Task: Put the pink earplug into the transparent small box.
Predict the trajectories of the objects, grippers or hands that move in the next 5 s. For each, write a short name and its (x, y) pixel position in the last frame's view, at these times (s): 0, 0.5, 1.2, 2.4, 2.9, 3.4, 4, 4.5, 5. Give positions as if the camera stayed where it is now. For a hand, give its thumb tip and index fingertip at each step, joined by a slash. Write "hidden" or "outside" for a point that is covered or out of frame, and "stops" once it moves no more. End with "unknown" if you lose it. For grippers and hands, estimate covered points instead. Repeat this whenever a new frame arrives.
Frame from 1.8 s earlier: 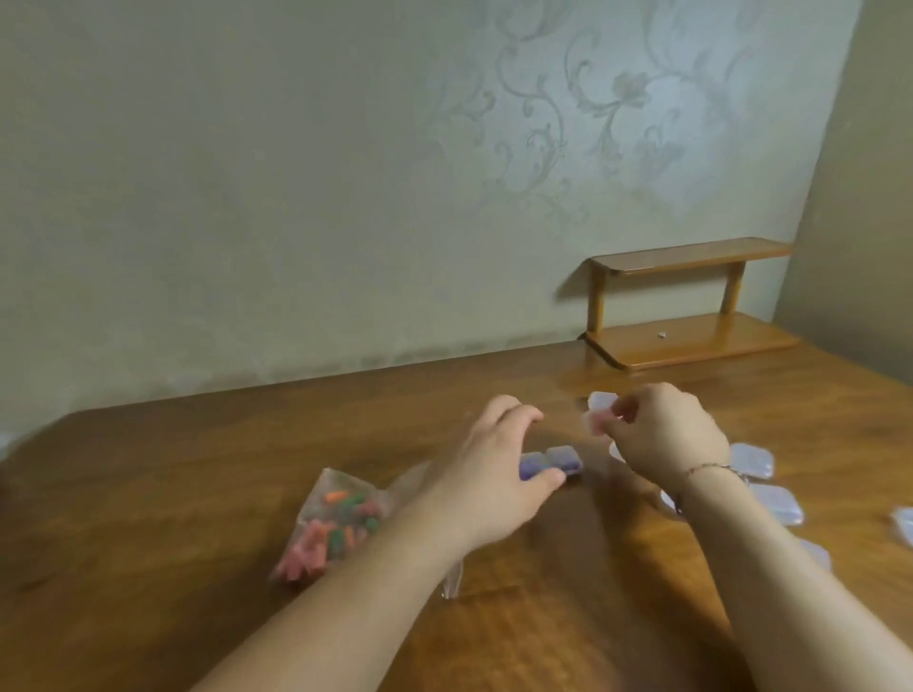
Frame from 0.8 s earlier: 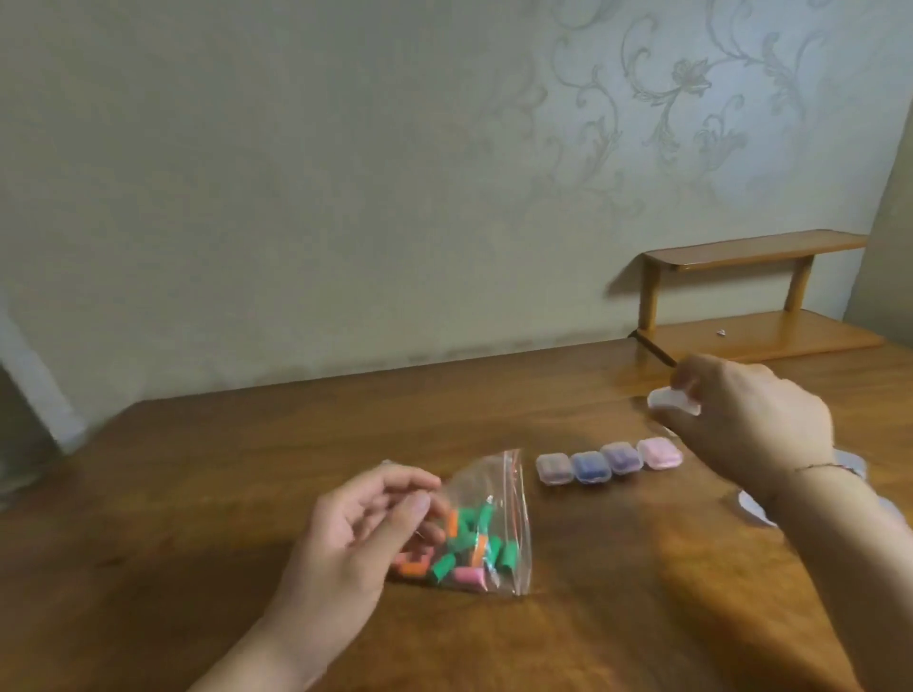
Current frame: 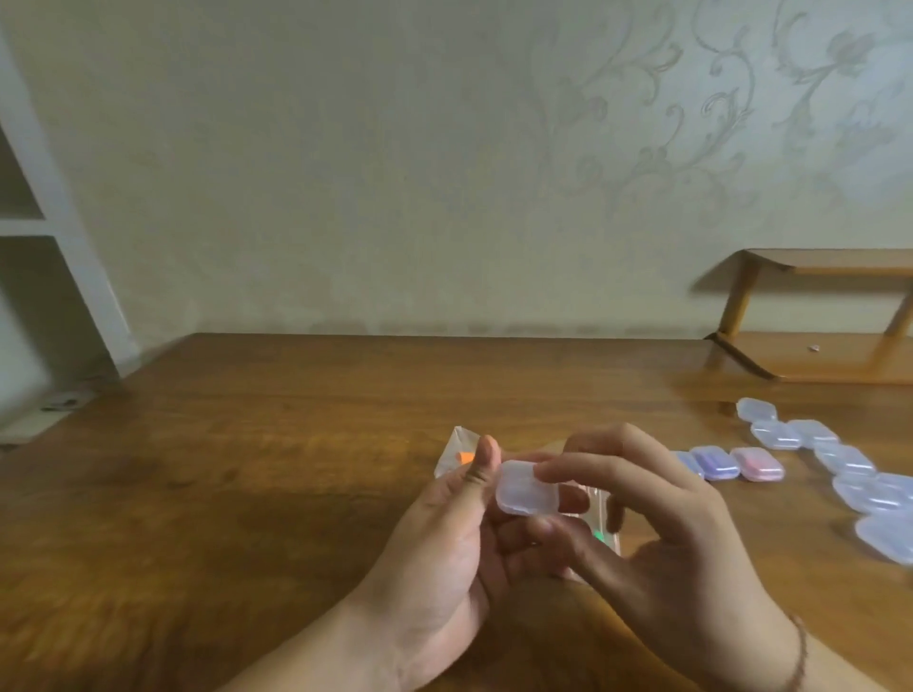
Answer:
small clear hinged box: (528, 488) (543, 485) (560, 505) (428, 461) (477, 477) (515, 499) (434, 451) (446, 459) (451, 462)
clear zip bag of colorful earplugs: (521, 514) (521, 514) (521, 514) (525, 516) (536, 530) (536, 530) (536, 530) (512, 526) (517, 527)
pink foam earplug: hidden hidden hidden (535, 557) (612, 471) (513, 527) (436, 471) (447, 480) (452, 483)
left hand: (490, 437)/(575, 473) (574, 538)/(555, 466) (585, 555)/(570, 479) (444, 416)/(484, 444) (472, 419)/(514, 463) (497, 441)/(557, 482) (407, 401)/(458, 406) (419, 407)/(471, 416) (428, 414)/(482, 434)
right hand: (536, 513)/(532, 473) (575, 495)/(572, 479) (579, 468)/(570, 470) (538, 570)/(540, 556) (610, 494)/(618, 478) (513, 567)/(509, 546) (572, 530)/(569, 536) (509, 553)/(498, 517) (505, 542)/(510, 517)

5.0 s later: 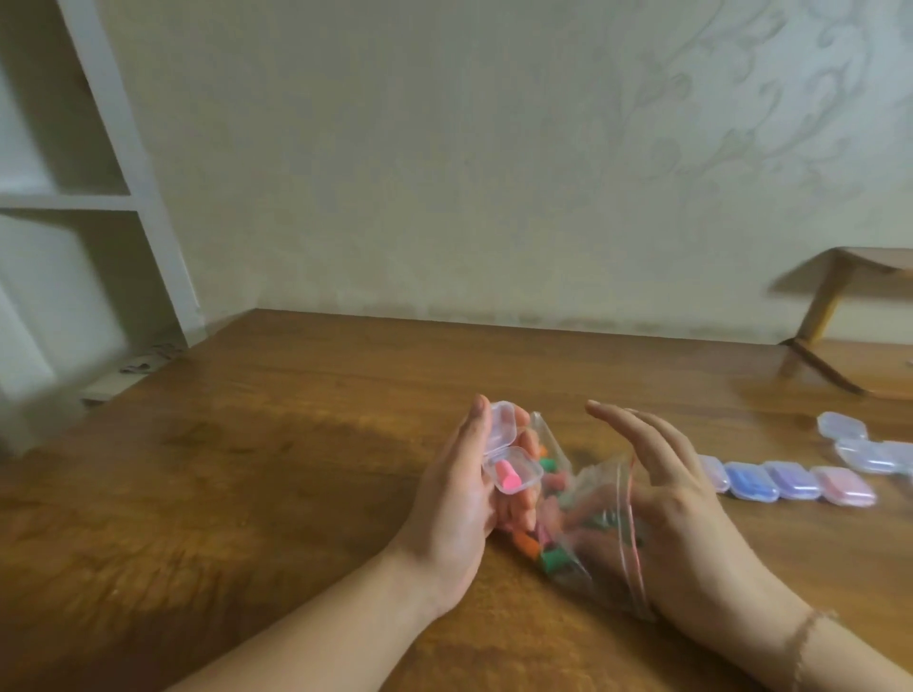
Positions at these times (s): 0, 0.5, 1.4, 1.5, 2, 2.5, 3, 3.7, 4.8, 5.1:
small clear hinged box: (506, 454) (516, 458) (554, 485) (560, 493) (563, 492) (595, 514) (695, 475) (740, 513) (723, 516) (723, 516)
clear zip bag of colorful earplugs: (578, 528) (578, 534) (637, 541) stops
pink foam earplug: (506, 475) (514, 481) (551, 510) (557, 518) (561, 517) (587, 515) (682, 475) (730, 513) (721, 511) (721, 511)
pink foam earplug: hidden hidden (591, 514) (593, 505) (581, 505) (602, 512) (689, 473) (735, 512) hidden hidden
left hand: (487, 403)/(539, 428) (493, 406)/(550, 434) (528, 412)/(573, 458) (537, 422)/(585, 467) (526, 418)/(602, 461) (620, 534)/(605, 472) (746, 508)/(709, 443) (765, 501)/(714, 498) outside (880, 432)/outside
right hand: (558, 541)/(563, 515) (550, 546)/(571, 537) (591, 552)/(600, 536) (594, 549)/(600, 534) (589, 544)/(568, 490) (608, 508)/(605, 433) (699, 452)/(706, 409) (732, 492)/(740, 469) outside outside/(909, 415)

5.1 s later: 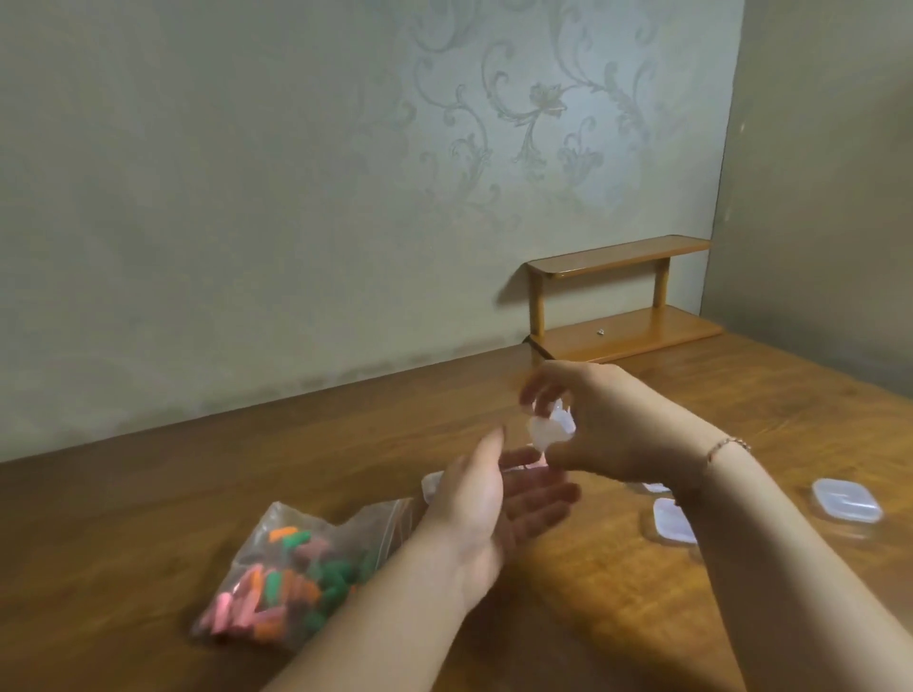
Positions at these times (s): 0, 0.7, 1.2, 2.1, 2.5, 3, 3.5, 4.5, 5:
small clear hinged box: (551, 425) (294, 533) (259, 562) (274, 552) (283, 551) (165, 507) (193, 519) (224, 523) (215, 525)
clear zip bag of colorful earplugs: (300, 575) (300, 575) (300, 575) (300, 575) (300, 575) (300, 575) (296, 589) (316, 603) (302, 595)
pink foam earplug: hidden hidden hidden hidden hidden hidden hidden (327, 559) (332, 536)
left hand: (502, 420)/(547, 453) (320, 617)/(299, 525) (218, 627)/(267, 531) (245, 622)/(291, 530) (259, 608)/(307, 528) (177, 501)/(207, 462) (184, 486)/(224, 490) (211, 492)/(256, 499) (198, 491)/(247, 501)
right hand: (537, 447)/(516, 401) (311, 564)/(295, 522) (273, 587)/(283, 566) (293, 553)/(310, 557) (297, 546)/(317, 552) (370, 475)/(360, 467) (344, 556)/(330, 545) (360, 575)/(350, 498) (369, 536)/(344, 508)

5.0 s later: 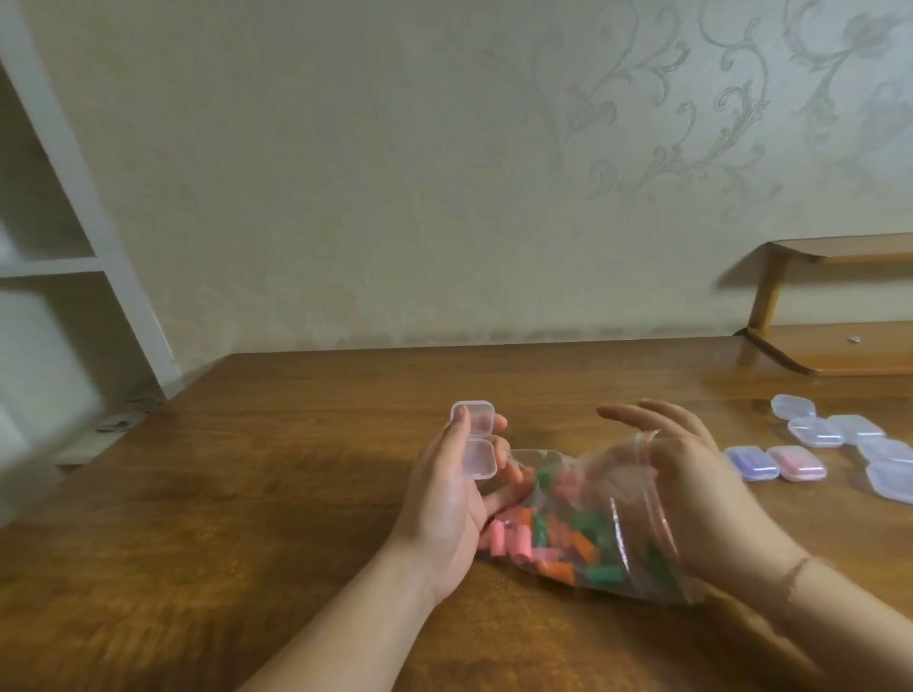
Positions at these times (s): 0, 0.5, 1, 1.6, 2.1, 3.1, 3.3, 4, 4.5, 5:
small clear hinged box: (475, 441) (473, 433) (546, 452) (510, 445) (511, 448) (550, 483) (550, 487) (592, 477) (714, 454) (728, 499)
clear zip bag of colorful earplugs: (582, 528) (602, 541) (602, 541) (602, 541) (622, 531) (614, 538) stops
pink foam earplug: (568, 482) (705, 421) (564, 459) (508, 469) (510, 473) (549, 495) (543, 494) (589, 479) (725, 454) (742, 499)
pink foam earplug: hidden hidden hidden hidden (634, 496) (564, 483) (564, 490) (604, 475) (740, 451) (759, 501)
left hand: (472, 407)/(508, 427) (469, 401)/(511, 419) (504, 416)/(574, 410) (467, 410)/(550, 423) (467, 412)/(546, 422) (512, 422)/(598, 448) (552, 453)/(597, 453) (617, 507)/(608, 447) (744, 468)/(723, 427) (785, 479)/(737, 499)
right hand: (604, 493)/(586, 459) (734, 420)/(753, 432) (570, 479)/(575, 463) (696, 481)/(706, 493) (638, 499)/(654, 517) (569, 498)/(546, 490) (594, 487)/(577, 496) (604, 458)/(589, 490) (732, 441)/(744, 434) (741, 470)/(749, 473)

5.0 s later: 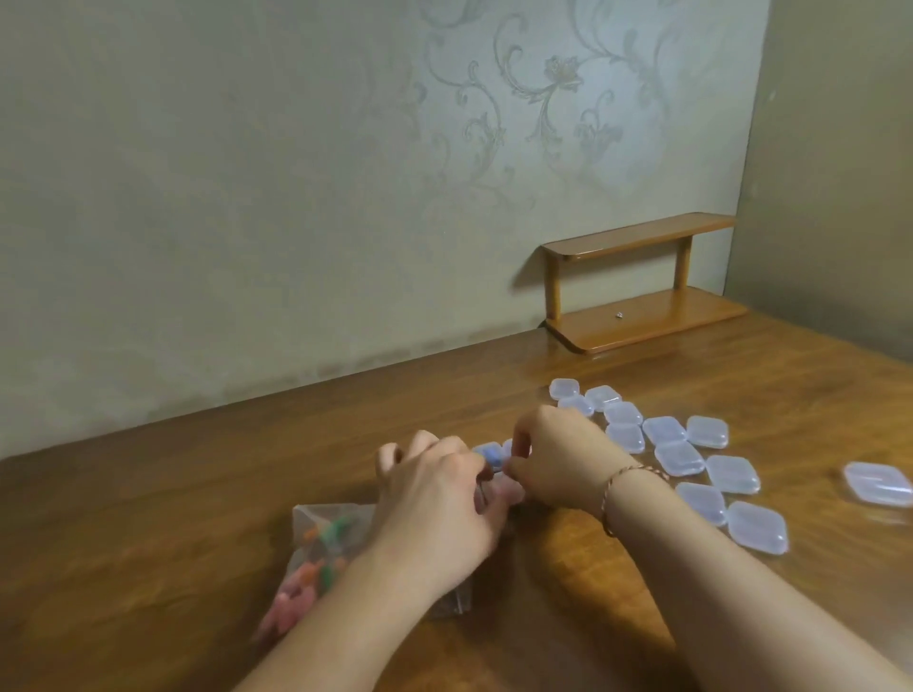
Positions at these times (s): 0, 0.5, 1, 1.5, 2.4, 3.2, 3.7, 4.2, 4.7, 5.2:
small clear hinged box: (625, 438) (625, 438) (581, 387) (312, 507) (299, 548) (224, 532) (247, 541) (255, 542) (256, 542) (248, 537)
clear zip bag of colorful earplugs: (342, 564) (342, 564) (342, 564) (342, 564) (342, 564) (342, 564) (347, 573) (339, 573) (328, 584) (331, 573)
pink foam earplug: hidden hidden hidden hidden hidden hidden hidden hidden (344, 585) (365, 544)
left hand: (515, 468)/(488, 495) (619, 440)/(624, 399) (586, 390)/(558, 342) (296, 508)/(344, 494) (287, 561)/(349, 522) (220, 499)/(266, 490) (230, 507)/(291, 502) (242, 507)/(298, 505) (242, 505)/(296, 512) (224, 503)/(287, 510)
right hand: (503, 463)/(514, 462) (665, 433)/(642, 418) (587, 407)/(567, 366) (320, 537)/(305, 482) (310, 531)/(333, 534) (435, 540)/(426, 538) (392, 534)/(381, 526) (347, 571)/(357, 555) (336, 608)/(335, 564) (368, 560)/(350, 536)

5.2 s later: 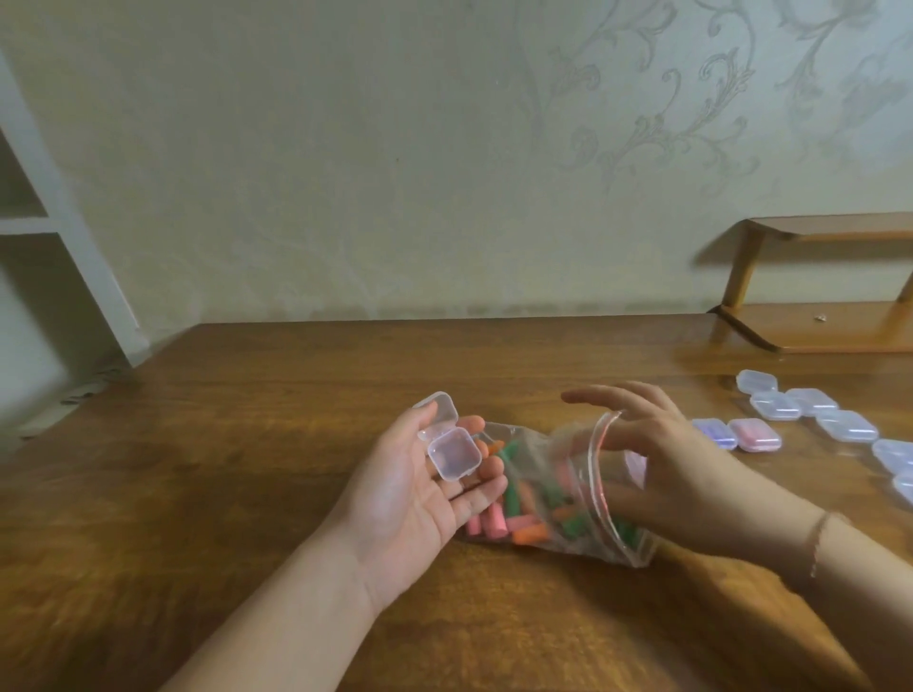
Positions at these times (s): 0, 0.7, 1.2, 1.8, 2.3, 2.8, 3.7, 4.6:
small clear hinged box: (448, 438) (519, 483) (433, 424) (447, 444) (445, 443) (437, 444) (513, 468) (520, 483)
clear zip bag of colorful earplugs: (556, 494) (552, 511) (552, 511) (525, 508) (525, 509) (525, 508) (577, 530) (577, 530)
pink foam earplug: (565, 478) (518, 509) (436, 447) (448, 466) (457, 457) (439, 464) (508, 494) (517, 500)
pink foam earplug: hidden hidden hidden hidden hidden hidden (562, 460) (524, 482)
left hand: (441, 401)/(484, 424) (495, 430)/(566, 460) (414, 386)/(475, 421) (433, 405)/(482, 442) (433, 406)/(479, 439) (420, 405)/(474, 431) (497, 417)/(579, 449) (542, 476)/(564, 449)
right hand: (568, 494)/(547, 466) (521, 544)/(492, 497) (607, 496)/(616, 501) (518, 537)/(520, 531) (515, 530)/(520, 526) (509, 538)/(494, 511) (563, 492)/(542, 454) (592, 428)/(572, 424)

